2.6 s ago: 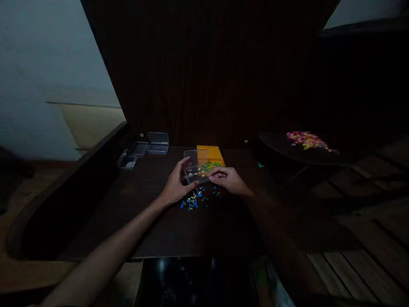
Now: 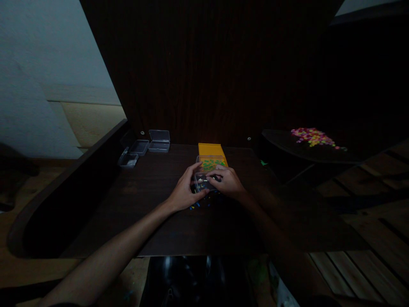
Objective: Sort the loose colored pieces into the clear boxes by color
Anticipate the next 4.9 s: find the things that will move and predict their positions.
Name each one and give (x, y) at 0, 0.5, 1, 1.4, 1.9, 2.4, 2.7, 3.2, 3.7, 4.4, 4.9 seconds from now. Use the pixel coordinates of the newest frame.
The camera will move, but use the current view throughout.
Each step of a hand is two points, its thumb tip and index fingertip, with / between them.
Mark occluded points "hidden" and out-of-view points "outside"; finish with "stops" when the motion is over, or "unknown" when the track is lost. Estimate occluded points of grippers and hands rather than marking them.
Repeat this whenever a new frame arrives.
clear hinged plastic box with pale pieces: (205, 177) (201, 173) (191, 163) (190, 162) (192, 163) (192, 163) (199, 168) (205, 175) stops
left hand: (208, 191)/(203, 164) (204, 186)/(197, 160) (196, 175)/(184, 152) (195, 176)/(185, 153) (197, 176)/(186, 153) (197, 177)/(186, 153) (201, 182)/(193, 157) (205, 189)/(201, 162) stops
right hand: (209, 178)/(206, 177) (211, 177)/(209, 177) (206, 188)/(200, 187) (206, 189)/(202, 186) (205, 190)/(202, 188) (207, 182)/(206, 184) (209, 175)/(207, 177) (207, 182)/(204, 183) (207, 179)/(206, 178) (208, 182)/(207, 179) (208, 183)/(206, 182)

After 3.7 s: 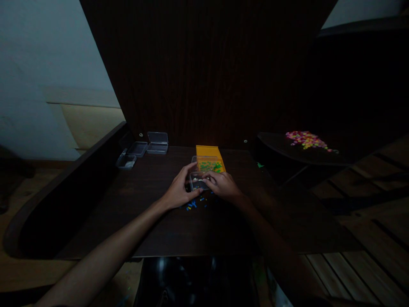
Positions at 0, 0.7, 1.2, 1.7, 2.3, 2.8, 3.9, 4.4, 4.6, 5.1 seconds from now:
clear hinged plastic box with pale pieces: (202, 177) (201, 176) (201, 177) (201, 177) (193, 167) (187, 163) (189, 165) (199, 174) (201, 176) (203, 178)
left hand: (202, 190)/(198, 164) (202, 190)/(198, 164) (202, 191)/(198, 164) (202, 192)/(198, 165) (195, 181)/(188, 157) (192, 176)/(182, 153) (194, 178)/(184, 155) (200, 187)/(195, 162) (202, 189)/(197, 164) (204, 192)/(200, 165)
right hand: (204, 180)/(203, 179) (205, 183)/(204, 180) (205, 184)/(204, 183) (205, 185)/(202, 185) (207, 181)/(204, 181) (200, 189)/(194, 188) (199, 189)/(197, 188) (205, 177)/(200, 176) (204, 179)/(200, 177) (203, 183)/(196, 179)

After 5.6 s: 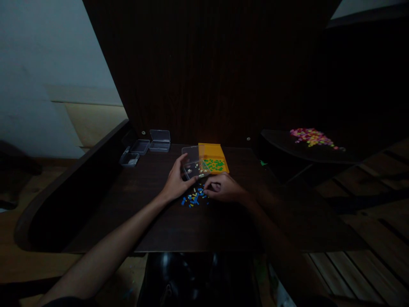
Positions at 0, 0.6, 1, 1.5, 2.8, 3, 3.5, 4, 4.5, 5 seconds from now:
clear hinged plastic box with pale pieces: (194, 165) (191, 163) (191, 163) (201, 170) (203, 174) (204, 174) (203, 171) (192, 162) stops
left hand: (199, 177)/(188, 154) (195, 172)/(184, 157) (194, 171)/(184, 158) (204, 185)/(196, 160) (206, 190)/(201, 162) (206, 189)/(201, 162) (205, 186)/(199, 161) (197, 176)/(186, 153) stops
right hand: (205, 192)/(205, 191) (206, 199)/(204, 201) (203, 194)/(202, 195) (212, 175)/(210, 176) (201, 183)/(199, 174) (201, 183)/(199, 175) (201, 182)/(202, 178) (206, 190)/(203, 190) (204, 195)/(201, 195) (205, 194)/(203, 194)

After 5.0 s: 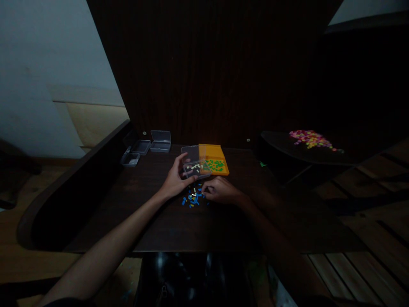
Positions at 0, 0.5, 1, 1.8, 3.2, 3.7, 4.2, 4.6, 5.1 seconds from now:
clear hinged plastic box with pale pieces: (194, 164) (196, 165) (202, 172) (197, 167) (196, 166) (196, 166) (203, 172) (202, 170) (195, 165)
left hand: (198, 177)/(188, 154) (199, 178)/(190, 155) (204, 186)/(198, 161) (199, 180)/(191, 157) (199, 179)/(190, 156) (199, 179)/(191, 156) (204, 187)/(198, 161) (203, 184)/(196, 159) (198, 178)/(189, 155)
right hand: (206, 194)/(203, 194) (208, 191)/(206, 192) (209, 179)/(208, 180) (210, 190)/(208, 191) (205, 192)/(204, 189) (204, 190)/(204, 191) (212, 178)/(210, 178) (216, 175)/(212, 175) (198, 194)/(194, 191)

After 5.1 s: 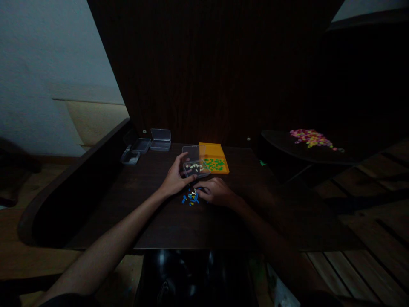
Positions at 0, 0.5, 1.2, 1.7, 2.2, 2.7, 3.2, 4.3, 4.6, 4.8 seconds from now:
clear hinged plastic box with pale pieces: (195, 164) (195, 163) (195, 164) (196, 164) (196, 165) (196, 164) (197, 166) (203, 174) stops
left hand: (198, 176)/(189, 154) (198, 176)/(189, 153) (198, 177)/(190, 154) (198, 177)/(190, 154) (198, 178)/(190, 155) (198, 177)/(190, 155) (199, 178)/(191, 155) (205, 189)/(202, 163) (205, 190)/(204, 164) (205, 187)/(201, 162)
right hand: (198, 192)/(194, 189) (201, 190)/(196, 186) (202, 192)/(200, 188) (202, 192)/(200, 190) (201, 191)/(200, 189) (199, 189)/(197, 189) (208, 170)/(208, 170) (202, 183)/(200, 183) (203, 184)/(199, 185) (206, 180)/(201, 179)

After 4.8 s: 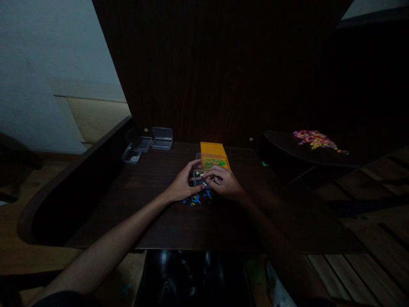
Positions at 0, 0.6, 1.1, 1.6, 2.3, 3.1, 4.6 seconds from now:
clear hinged plastic box with pale pieces: (204, 172) (198, 165) (198, 165) (199, 166) (205, 176) (198, 164) (201, 168)
left hand: (206, 188)/(203, 162) (200, 177)/(192, 154) (201, 178)/(193, 155) (202, 179)/(195, 156) (208, 192)/(206, 164) (200, 178)/(192, 154) (204, 182)/(198, 157)
right hand: (207, 180)/(203, 179) (200, 195)/(196, 193) (202, 196)/(200, 196) (205, 186)/(206, 184) (207, 185)/(205, 184) (193, 199)/(189, 197) (207, 175)/(205, 177)

